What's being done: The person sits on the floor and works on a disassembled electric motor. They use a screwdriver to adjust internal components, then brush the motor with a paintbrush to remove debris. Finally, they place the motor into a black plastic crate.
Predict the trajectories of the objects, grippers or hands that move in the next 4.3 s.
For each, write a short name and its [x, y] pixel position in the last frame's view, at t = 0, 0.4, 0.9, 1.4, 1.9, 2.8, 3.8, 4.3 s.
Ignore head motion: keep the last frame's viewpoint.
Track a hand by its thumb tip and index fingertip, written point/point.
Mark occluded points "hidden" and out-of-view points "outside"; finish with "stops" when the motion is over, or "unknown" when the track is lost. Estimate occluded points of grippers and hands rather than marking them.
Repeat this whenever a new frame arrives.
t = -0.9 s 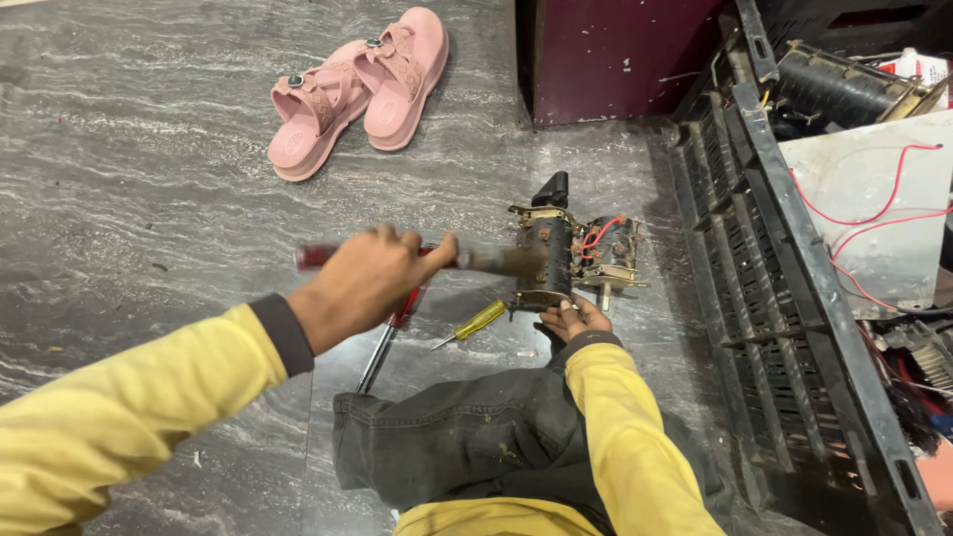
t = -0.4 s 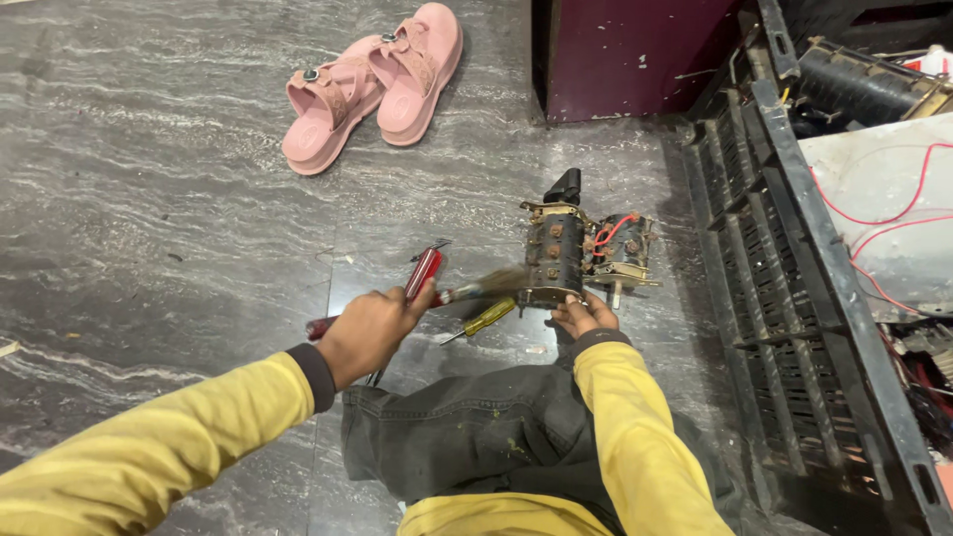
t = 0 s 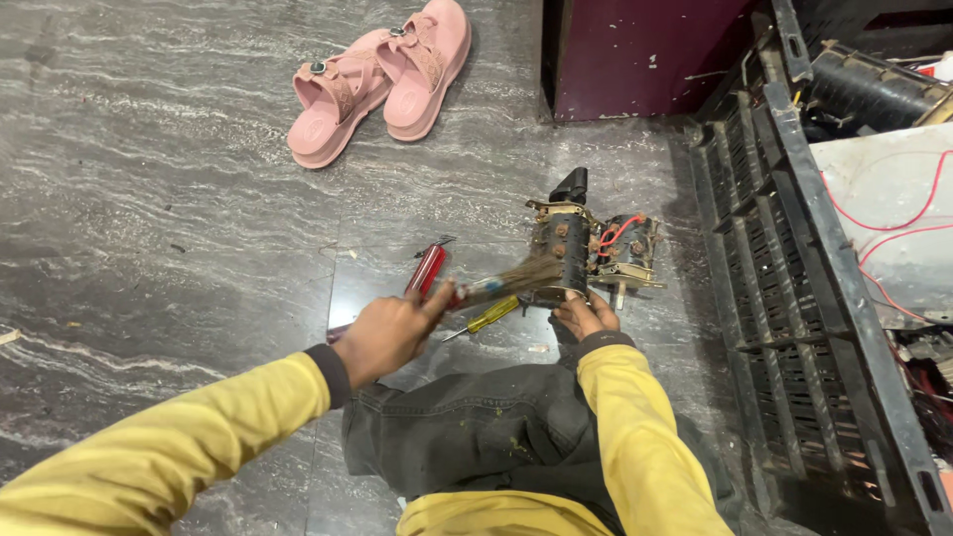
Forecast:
paintbrush with dark red handle: [447, 301] [449, 303] [454, 302] [453, 311] [448, 305] [449, 269] [479, 260] [479, 260]
left hand: [422, 324]/[446, 272] [439, 319]/[437, 291] [447, 318]/[443, 283] [447, 325]/[444, 285] [448, 319]/[446, 278] [448, 293]/[455, 250] [608, 246]/[611, 201] [654, 218]/[622, 210]
right hand: [569, 289]/[568, 284] [571, 282]/[575, 286] [571, 282]/[576, 285] [574, 282]/[578, 285] [577, 283]/[581, 285] [580, 283]/[586, 283] [610, 296]/[603, 296] [689, 291]/[668, 295]

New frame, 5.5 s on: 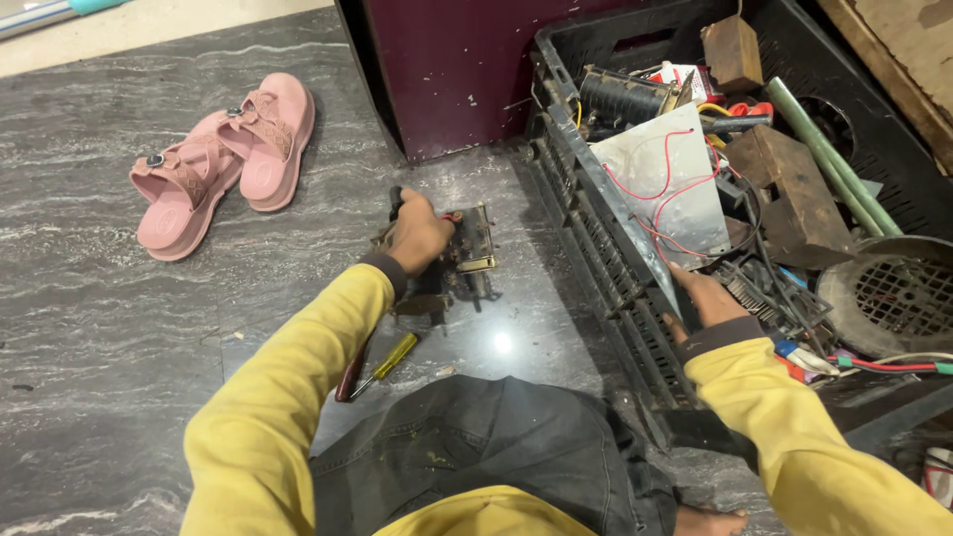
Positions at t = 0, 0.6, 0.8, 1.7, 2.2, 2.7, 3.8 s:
black electric motor assembly with red wires: [439, 247] [489, 162] [577, 86] [699, 102] [712, 99] stops
left hand: [449, 219]/[416, 200] [492, 102]/[460, 55] outside [720, 141]/[767, 78] [710, 169]/[723, 109] [631, 208]/[644, 194] [547, 164]/[613, 126]
right hand: [665, 317]/[676, 259] [659, 328]/[655, 269] [651, 346]/[644, 289] [627, 331]/[649, 292] [747, 293]/[779, 274] [732, 248]/[775, 237] [786, 275]/[710, 238]

